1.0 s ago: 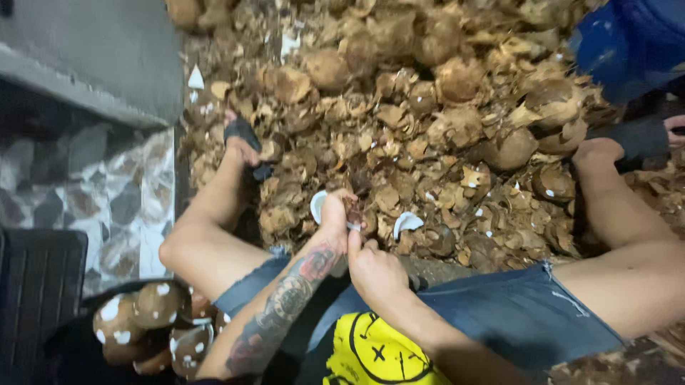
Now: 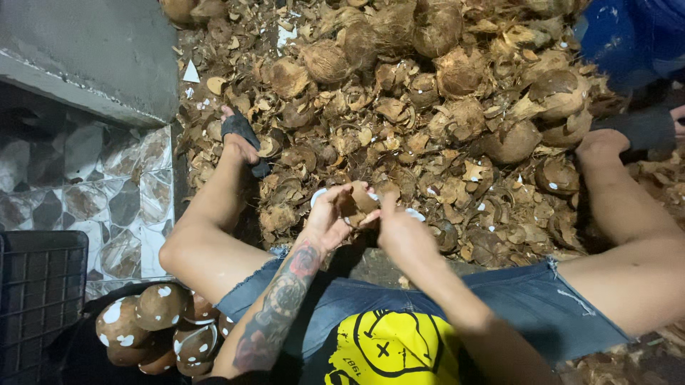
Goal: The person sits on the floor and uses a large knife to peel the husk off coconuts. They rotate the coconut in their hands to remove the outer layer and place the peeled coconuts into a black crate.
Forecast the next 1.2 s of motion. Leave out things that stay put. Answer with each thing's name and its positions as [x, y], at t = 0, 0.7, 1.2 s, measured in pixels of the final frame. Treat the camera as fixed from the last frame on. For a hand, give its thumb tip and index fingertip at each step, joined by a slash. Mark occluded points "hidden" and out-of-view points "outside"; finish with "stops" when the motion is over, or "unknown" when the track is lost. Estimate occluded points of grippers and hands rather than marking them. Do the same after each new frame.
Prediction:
small brown coconut piece: [358, 202] [368, 181] [388, 181]
large curved knife: [375, 197] [447, 145] [468, 161]
left hand: [351, 190]/[366, 189] [361, 169]/[374, 169] [386, 163]/[399, 161]
right hand: [388, 235]/[388, 217] [447, 161]/[452, 158] [392, 185]/[395, 181]

